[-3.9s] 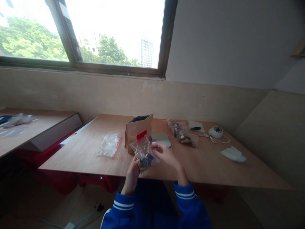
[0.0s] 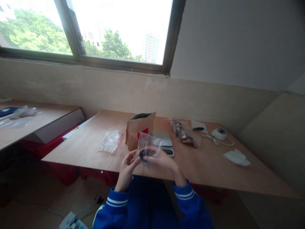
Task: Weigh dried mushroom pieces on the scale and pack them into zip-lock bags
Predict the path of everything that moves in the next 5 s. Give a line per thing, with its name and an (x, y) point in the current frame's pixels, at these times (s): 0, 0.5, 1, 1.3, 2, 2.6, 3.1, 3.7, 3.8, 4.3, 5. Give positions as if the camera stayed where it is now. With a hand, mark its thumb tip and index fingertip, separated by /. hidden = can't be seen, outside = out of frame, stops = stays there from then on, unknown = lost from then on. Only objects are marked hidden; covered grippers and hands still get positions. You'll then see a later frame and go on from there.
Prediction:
clear zip-lock bag: (148, 148) (146, 146) (142, 146) (142, 148) (141, 148) (143, 146) (147, 145) (147, 148) (142, 148) (133, 148) (149, 153)
bunch of dried mushroom pieces: (144, 153) (148, 148) (162, 139) (153, 112) (144, 114) (147, 115) hidden hidden hidden hidden hidden
dried mushroom slices: hidden hidden (141, 155) (142, 158) (140, 159) (143, 156) (148, 155) (157, 154) (159, 148) hidden hidden
left hand: (140, 159)/(137, 151) (138, 156)/(137, 151) (134, 155)/(133, 151) (134, 156)/(134, 152) (133, 157)/(131, 152) (135, 158)/(135, 151) (142, 156)/(141, 151) (141, 157)/(140, 153) (138, 156)/(137, 153) (128, 156)/(127, 152) (141, 164)/(142, 157)
right hand: (144, 158)/(141, 152) (149, 149)/(148, 145) (162, 138)/(162, 137) (154, 112)/(153, 110) (146, 113)/(141, 113) (149, 114)/(150, 107) (154, 148)/(152, 147) (157, 156)/(155, 152) (162, 145)/(161, 141) (147, 116)/(143, 111) (162, 154)/(158, 152)

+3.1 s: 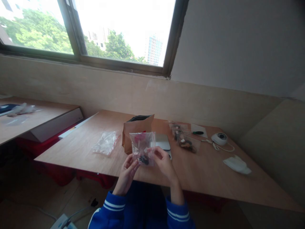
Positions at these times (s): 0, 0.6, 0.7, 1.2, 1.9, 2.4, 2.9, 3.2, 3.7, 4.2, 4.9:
clear zip-lock bag: (143, 148) (143, 151) (138, 151) (129, 151) (146, 157) (150, 171) (146, 168) (156, 166) (152, 161) (99, 148) (103, 141)
dried mushroom slices: (144, 159) (153, 159) (155, 152) hidden hidden hidden hidden hidden hidden hidden hidden
left hand: (137, 161)/(136, 154) (136, 161)/(136, 156) (133, 160)/(133, 156) (123, 160)/(122, 155) (136, 169)/(137, 161) (135, 160)/(141, 157) (136, 158)/(140, 158) (150, 174)/(151, 175) (145, 172)/(148, 167) (89, 160)/(95, 154) (105, 155)/(107, 153)
right hand: (151, 152)/(148, 151) (153, 161)/(151, 156) (159, 150)/(158, 145) (144, 119)/(140, 114) (158, 159)/(155, 157) (158, 159)/(154, 158) (160, 157)/(154, 157) (171, 157)/(166, 153) (162, 160)/(157, 161) (181, 162)/(177, 161) (189, 138)/(188, 135)

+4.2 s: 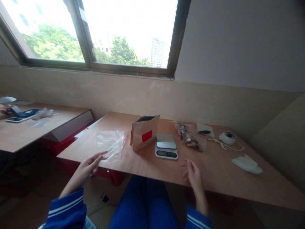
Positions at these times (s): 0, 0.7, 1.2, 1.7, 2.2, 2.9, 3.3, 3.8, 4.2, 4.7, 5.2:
clear zip-lock bag: (110, 146) (113, 140) stops
clear zip-lock bag: (193, 142) (190, 140) (189, 145) (143, 163) (146, 164) (148, 168) (149, 166) (143, 161) (150, 156) (145, 158) (149, 162)
left hand: (103, 156)/(107, 152) (116, 152)/(117, 151) (160, 159)/(163, 161) (146, 156)/(145, 163) (148, 158)/(148, 163) (146, 157)/(146, 164) (147, 158)/(147, 166) (147, 159)/(146, 166) (132, 153)/(136, 164) (137, 154)/(142, 151) (143, 155)/(146, 154)
right hand: (186, 160)/(182, 159) (194, 137)/(193, 134) (193, 143)/(192, 145) (149, 164)/(143, 168) (150, 163)/(147, 165) (149, 163)/(147, 167) (150, 164)/(148, 165) (150, 158)/(151, 161) (165, 150)/(166, 153) (159, 152)/(160, 148) (150, 165)/(150, 148)

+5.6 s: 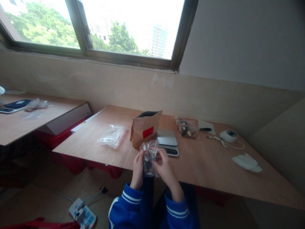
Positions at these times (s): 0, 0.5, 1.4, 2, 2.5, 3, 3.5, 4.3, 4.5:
clear zip-lock bag: (150, 158) (150, 153) (151, 151) stops
brown dried mushroom piece: (154, 155) (157, 147) (146, 114) hidden hidden hidden hidden hidden hidden
dark dried mushroom piece: hidden hidden hidden (150, 152) (152, 151) (161, 143) (148, 110) (147, 113) hidden
left hand: (145, 151)/(148, 151) (144, 147)/(149, 145) (146, 148)/(150, 144) (146, 150)/(149, 148) (147, 149)/(151, 149) (148, 149)/(153, 147) stops
right hand: (152, 159)/(151, 150) (157, 148)/(160, 145) (149, 115)/(145, 113) (153, 152)/(148, 146) (151, 153)/(149, 151) (158, 143)/(157, 145) (148, 110)/(146, 111) (149, 114)/(148, 113) (151, 113)/(148, 111)

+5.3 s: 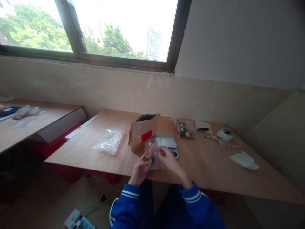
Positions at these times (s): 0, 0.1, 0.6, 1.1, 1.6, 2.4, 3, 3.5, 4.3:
clear zip-lock bag: (154, 154) (155, 155) (151, 156) (150, 152) (150, 154) (149, 155) (141, 158) (137, 157) (142, 153)
bunch of dried mushroom pieces: (152, 160) (151, 162) (149, 158) (152, 154) (149, 156) (152, 156) (155, 114) (147, 115) hidden
left hand: (149, 162)/(151, 150) (150, 162)/(149, 150) (147, 160)/(146, 157) (144, 158)/(142, 151) (145, 159)/(142, 153) (143, 159)/(141, 158) (132, 159)/(132, 157) (128, 159)/(128, 156) (136, 160)/(133, 156)
right hand: (155, 153)/(154, 152) (155, 156)/(152, 152) (151, 159)/(153, 154) (154, 156)/(155, 149) (149, 159)/(150, 152) (152, 158)/(152, 150) (156, 116)/(158, 109) (147, 121)/(142, 114) (152, 138)/(152, 136)

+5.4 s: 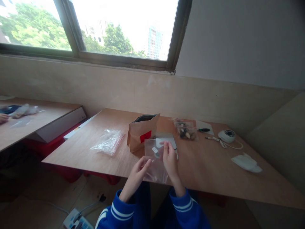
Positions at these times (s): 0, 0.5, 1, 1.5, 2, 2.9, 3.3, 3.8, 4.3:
clear zip-lock bag: (157, 160) (126, 160) (107, 139) (110, 141) stops
clear zip-lock bag: (186, 131) (186, 131) (185, 130) (201, 142) (184, 168) (157, 178) (154, 178) (166, 171) (166, 173)
left hand: (150, 160)/(152, 162) (119, 160)/(121, 158) (106, 136)/(96, 136) (108, 135)/(102, 127) (138, 152)/(141, 150) (149, 163)/(149, 170) (147, 163)/(147, 171) (151, 166)/(148, 178) (147, 162)/(152, 156)
right hand: (166, 142)/(161, 145) (178, 136)/(175, 135) (184, 137)/(184, 133) (213, 139)/(211, 138) (192, 153)/(188, 152) (154, 162)/(152, 164) (147, 171)/(147, 172) (169, 156)/(169, 160) (172, 154)/(169, 154)

